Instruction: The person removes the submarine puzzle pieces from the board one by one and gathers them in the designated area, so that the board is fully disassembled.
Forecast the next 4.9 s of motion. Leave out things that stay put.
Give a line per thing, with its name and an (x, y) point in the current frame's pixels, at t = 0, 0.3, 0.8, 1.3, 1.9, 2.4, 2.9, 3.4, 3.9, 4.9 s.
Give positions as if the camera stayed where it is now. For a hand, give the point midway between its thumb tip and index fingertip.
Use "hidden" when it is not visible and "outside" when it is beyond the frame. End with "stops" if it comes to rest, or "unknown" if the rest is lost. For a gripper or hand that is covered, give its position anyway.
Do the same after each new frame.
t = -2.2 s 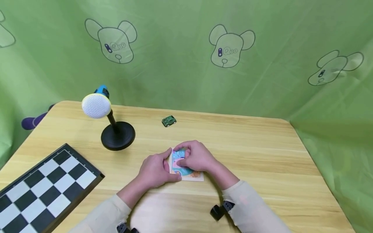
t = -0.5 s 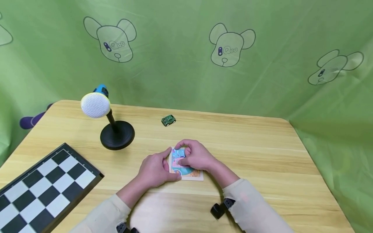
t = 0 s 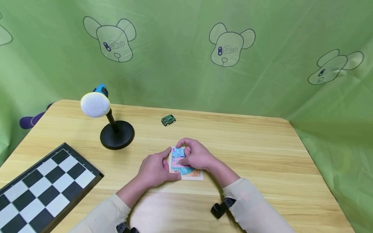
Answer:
blue corner puzzle piece with purple mark: (176, 153) (176, 153) (177, 152) (176, 153) (177, 154) (180, 154) (192, 153) (206, 151) (212, 151) (211, 151)
right hand: (187, 154) (187, 155) (188, 155) (188, 154) (188, 155) (191, 154) (202, 154) (216, 153) (223, 152) (222, 151)

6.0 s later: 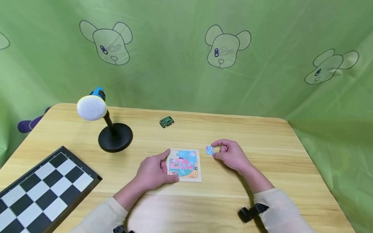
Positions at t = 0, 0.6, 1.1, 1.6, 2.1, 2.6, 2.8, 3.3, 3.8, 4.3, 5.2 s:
right hand: (221, 150) (214, 151) (198, 156) (188, 158) (188, 160) (188, 159) (189, 159) (191, 156) (193, 158) (193, 157) (203, 157)

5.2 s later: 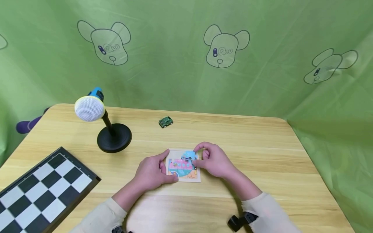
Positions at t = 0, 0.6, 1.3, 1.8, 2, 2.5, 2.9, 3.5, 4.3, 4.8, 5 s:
light blue edge puzzle piece: (189, 155) (206, 153) (221, 151) stops
right hand: (202, 157) (218, 155) (233, 153) (233, 152) (233, 152) (233, 152) (233, 151) (227, 151) (200, 161) (197, 162) (197, 162)

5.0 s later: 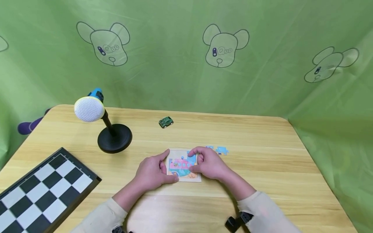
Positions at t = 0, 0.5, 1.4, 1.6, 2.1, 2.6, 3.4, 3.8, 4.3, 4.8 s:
blue corner puzzle piece with pink jellyfish: (192, 157) (192, 157) (189, 156) (188, 157) (188, 159) (189, 159) (211, 160) (226, 159) (236, 154) (235, 153)
right hand: (198, 162) (197, 163) (198, 159) (198, 160) (198, 161) (198, 161) (220, 162) (235, 160) (244, 156) (243, 154)

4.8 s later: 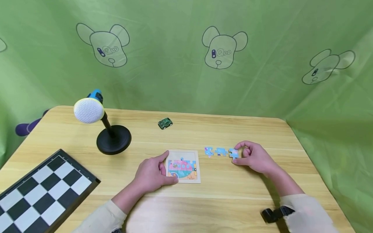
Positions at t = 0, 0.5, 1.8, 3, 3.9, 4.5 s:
right hand: (242, 155) (242, 154) (224, 155) (186, 162) stops

